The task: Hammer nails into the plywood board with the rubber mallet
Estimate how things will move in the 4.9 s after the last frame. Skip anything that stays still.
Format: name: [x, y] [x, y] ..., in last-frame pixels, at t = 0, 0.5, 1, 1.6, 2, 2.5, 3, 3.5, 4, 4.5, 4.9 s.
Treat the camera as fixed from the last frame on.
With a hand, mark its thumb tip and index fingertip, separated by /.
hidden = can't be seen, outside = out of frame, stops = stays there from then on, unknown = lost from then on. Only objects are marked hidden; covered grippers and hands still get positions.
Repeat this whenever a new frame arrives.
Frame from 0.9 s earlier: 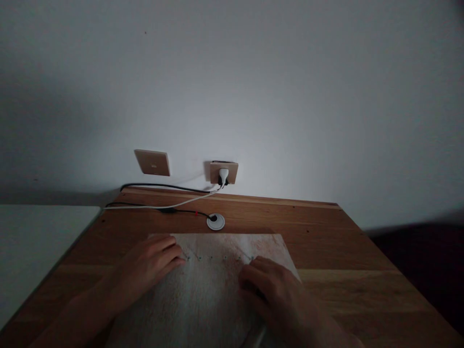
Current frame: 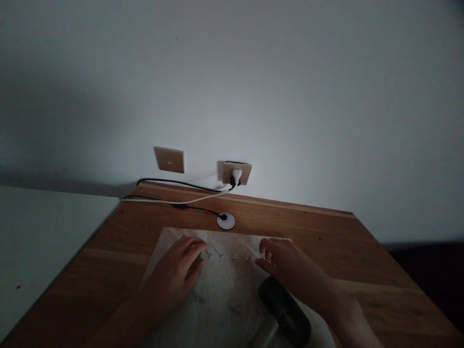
left hand: [197, 257]/[209, 250] [196, 256]/[208, 254] [197, 256]/[208, 256] [199, 254]/[207, 255] [205, 267]/[208, 273] [205, 268]/[215, 255] [209, 257]/[220, 256] [208, 254]/[218, 256] [207, 255]/[216, 259] [206, 257]/[210, 260] [219, 274]/[217, 275]

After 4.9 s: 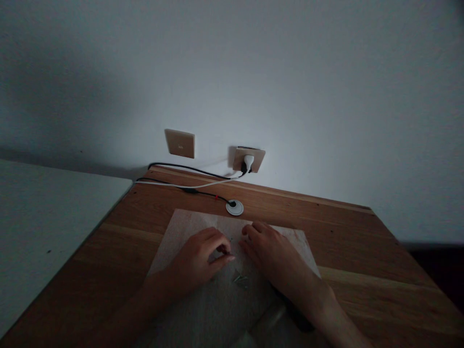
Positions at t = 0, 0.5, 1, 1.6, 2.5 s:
left hand: [227, 255]/[225, 255] [229, 252]/[238, 241] [228, 239]/[234, 243] [228, 238]/[233, 244] [228, 268]/[222, 271]
right hand: [247, 240]/[243, 242] [252, 241]/[244, 247] [251, 245]/[240, 246] [243, 273]/[241, 279] [261, 255]/[245, 249]

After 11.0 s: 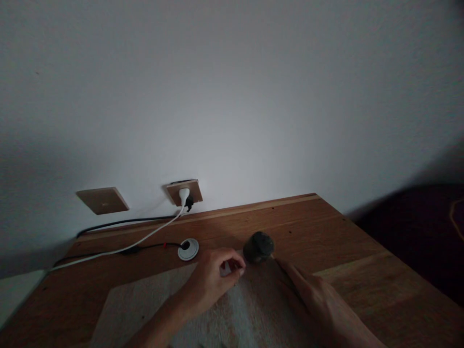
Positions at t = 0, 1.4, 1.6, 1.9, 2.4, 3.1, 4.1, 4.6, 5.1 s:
black rubber mallet with wooden handle: [263, 253] hidden hidden [284, 248] [283, 271] [279, 276] [283, 277] [284, 278] [280, 280]
small steel nail: [241, 268] hidden hidden hidden [253, 277] stops
left hand: [240, 273]/[245, 274] [241, 284]/[254, 272] [242, 285]/[253, 274] [245, 285]/[254, 283] [248, 284]/[255, 284] [246, 280]/[250, 284] [245, 281]/[253, 287] [245, 281]/[256, 286] [247, 283]/[250, 284]

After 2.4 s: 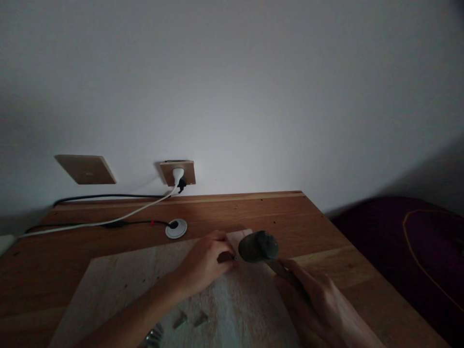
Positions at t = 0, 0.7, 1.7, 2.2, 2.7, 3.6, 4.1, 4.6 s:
black rubber mallet with wooden handle: [265, 253] [260, 258] [264, 259] [265, 259] [261, 261] [288, 252] [273, 260] [260, 266]
right hand: [279, 277]/[269, 277] [276, 285]/[274, 294] [281, 285]/[267, 273] [281, 286]/[270, 275] [277, 287]/[265, 279] [303, 312]/[293, 279] unknown

